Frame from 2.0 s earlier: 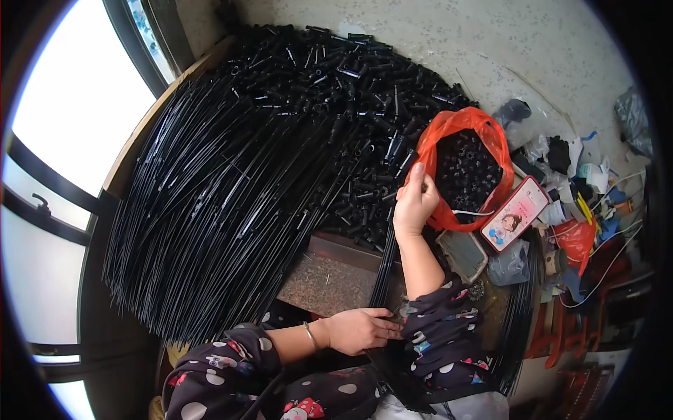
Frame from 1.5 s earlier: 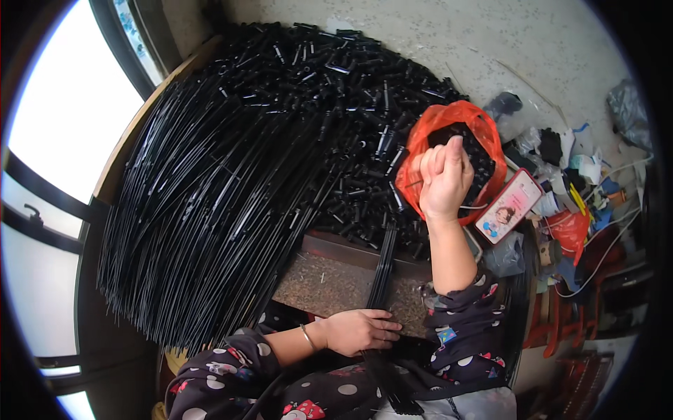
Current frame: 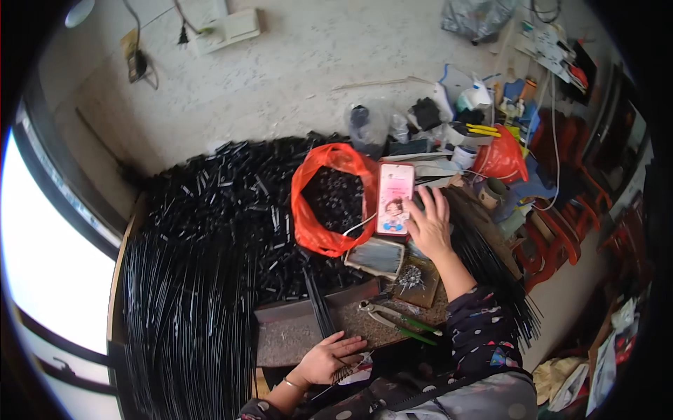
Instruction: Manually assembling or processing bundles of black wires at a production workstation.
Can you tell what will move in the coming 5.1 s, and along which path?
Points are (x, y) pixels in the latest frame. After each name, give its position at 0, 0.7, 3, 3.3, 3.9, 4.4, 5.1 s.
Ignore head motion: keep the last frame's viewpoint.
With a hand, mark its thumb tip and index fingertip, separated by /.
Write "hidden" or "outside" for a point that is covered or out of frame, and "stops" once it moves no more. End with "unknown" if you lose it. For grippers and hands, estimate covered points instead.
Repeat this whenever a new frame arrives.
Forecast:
bundle of black metal ribs: (327, 331) (324, 333) (312, 344) (316, 341) (325, 333) (324, 352) (327, 350)
left hand: (354, 370)/(362, 359) (348, 367)/(359, 349) (329, 360)/(327, 335) (329, 380)/(331, 318) (333, 349)/(330, 318) (329, 375)/(333, 344) (342, 381)/(332, 342)
right hand: (411, 221)/(410, 199) (347, 309)/(307, 297) (322, 356)/(321, 342) (316, 367)/(310, 353) (313, 414)/(294, 405) (383, 258)/(384, 255) (341, 292)/(334, 290)

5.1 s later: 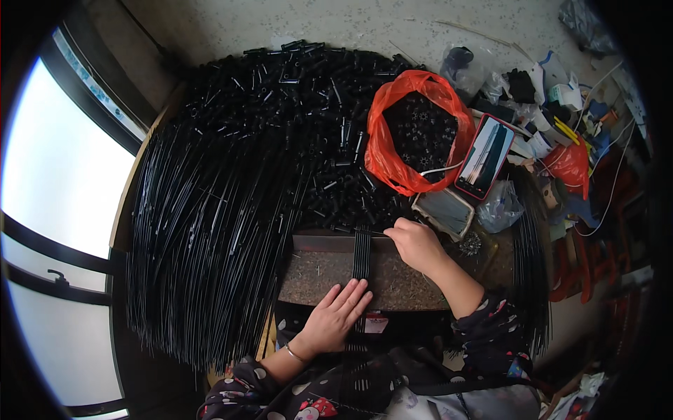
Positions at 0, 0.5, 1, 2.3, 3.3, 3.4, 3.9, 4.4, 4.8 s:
left hand: (365, 338)/(369, 292) (366, 338)/(369, 292) (364, 333)/(370, 292) (359, 331)/(372, 290) (357, 332)/(373, 291) (356, 331)/(373, 293) (357, 324)/(372, 291) (361, 340)/(374, 300) (361, 342)/(373, 301)
right hand: (395, 237)/(388, 233) (394, 239)/(388, 235) (393, 239)/(387, 234) (384, 236)/(380, 232) (407, 238)/(397, 235) (405, 238)/(396, 235) (439, 205)/(443, 203) (404, 234)/(397, 231) (397, 236)/(390, 234)

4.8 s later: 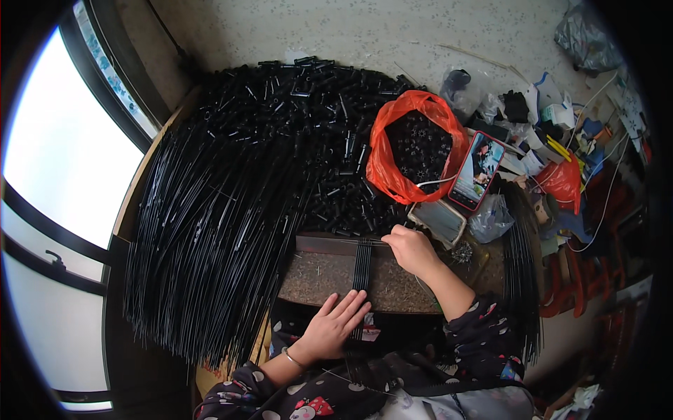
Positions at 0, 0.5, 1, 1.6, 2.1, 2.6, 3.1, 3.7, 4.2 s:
left hand: (355, 343)/(368, 302) (355, 343)/(368, 303) (353, 340)/(368, 302) (352, 339)/(370, 303) (366, 352)/(366, 304) (364, 346)/(367, 304) (366, 353)/(365, 304) unknown
right hand: (393, 243)/(387, 240) (392, 241)/(385, 238) (405, 241)/(400, 238) (398, 240)/(390, 240) (384, 236)/(386, 226) (469, 229)/(473, 209) (479, 219)/(487, 200) (474, 212)/(482, 195) unknown

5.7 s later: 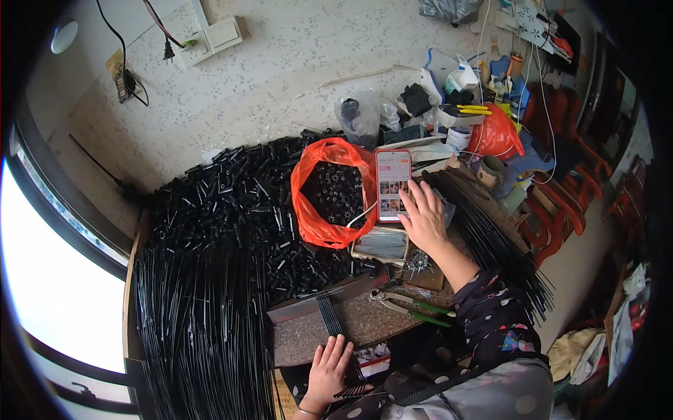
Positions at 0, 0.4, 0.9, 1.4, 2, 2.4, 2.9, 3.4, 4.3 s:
right hand: (402, 216)/(404, 192) (390, 210)/(403, 178) (374, 173)/(423, 158) (374, 174)/(414, 158) (370, 175)/(410, 158) (368, 177)/(400, 145) (394, 195)/(399, 176) (401, 227)/(401, 213) (370, 184)/(410, 170)

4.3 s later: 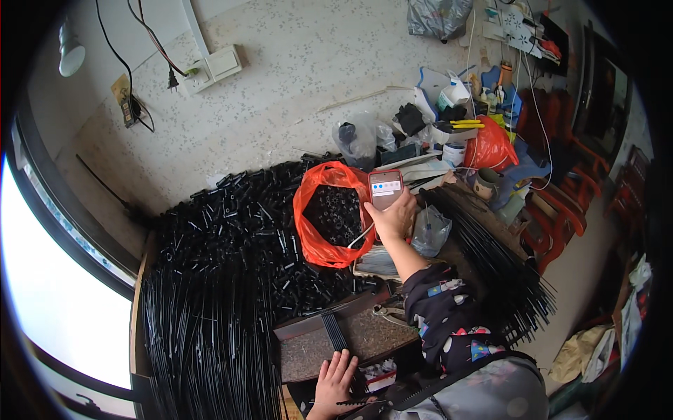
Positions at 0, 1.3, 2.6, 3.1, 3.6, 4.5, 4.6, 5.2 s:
thin silver tie wire: (327, 314) (327, 314) (327, 314) (327, 314) (327, 314) (347, 317) (348, 317) (361, 319)
left hand: (379, 397)/(356, 358) (376, 396)/(354, 357) (377, 396)/(356, 358) (377, 396)/(356, 356) (371, 389)/(356, 355) (287, 355)/(308, 350) (302, 356)/(325, 346) (356, 350)/(342, 328)
right hand: (368, 204)/(406, 188) (370, 201)/(405, 186) (372, 212)/(408, 193) (372, 213)/(409, 193) outside/(339, 408) (389, 308)/(362, 312) (399, 293)/(375, 296) (356, 361)/(343, 362)

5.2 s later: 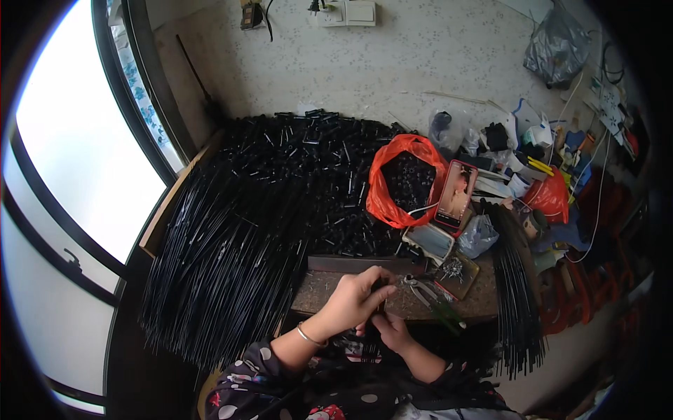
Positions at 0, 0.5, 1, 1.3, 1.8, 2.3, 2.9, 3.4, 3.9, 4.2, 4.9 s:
bundle of black metal ribs: (376, 310) (389, 335) (386, 332) (384, 347) (379, 355) (376, 361) (374, 369) stops
thin silver tie wire: (395, 280) (387, 307) (379, 305) (379, 316) (374, 317) (372, 317) (380, 322) (376, 323) (375, 324) (375, 323) hidden
black plastic runner tube: hidden hidden hidden hidden (349, 290) (335, 308) (362, 319) stops
black plastic runner tube: hidden hidden hidden hidden (330, 290) (321, 306) (332, 317) (329, 316) (327, 317) (330, 320) (336, 325)
left hand: (395, 295)/(392, 270) (354, 194)/(362, 180) (350, 235)/(352, 229) (348, 227)/(348, 222) (355, 284)/(358, 287) (345, 312)/(344, 306) (354, 327)/(357, 317) (354, 326)/(354, 317) (353, 326)/(355, 313) (354, 328)/(356, 313) (361, 329)/(358, 318)
right hand: (377, 314)/(364, 311) (399, 305)/(393, 301) (393, 304)/(389, 300) (392, 317)/(386, 315) (386, 321)/(380, 319) (383, 321)/(379, 318) (375, 327)/(378, 320) (371, 328)/(374, 321) stops

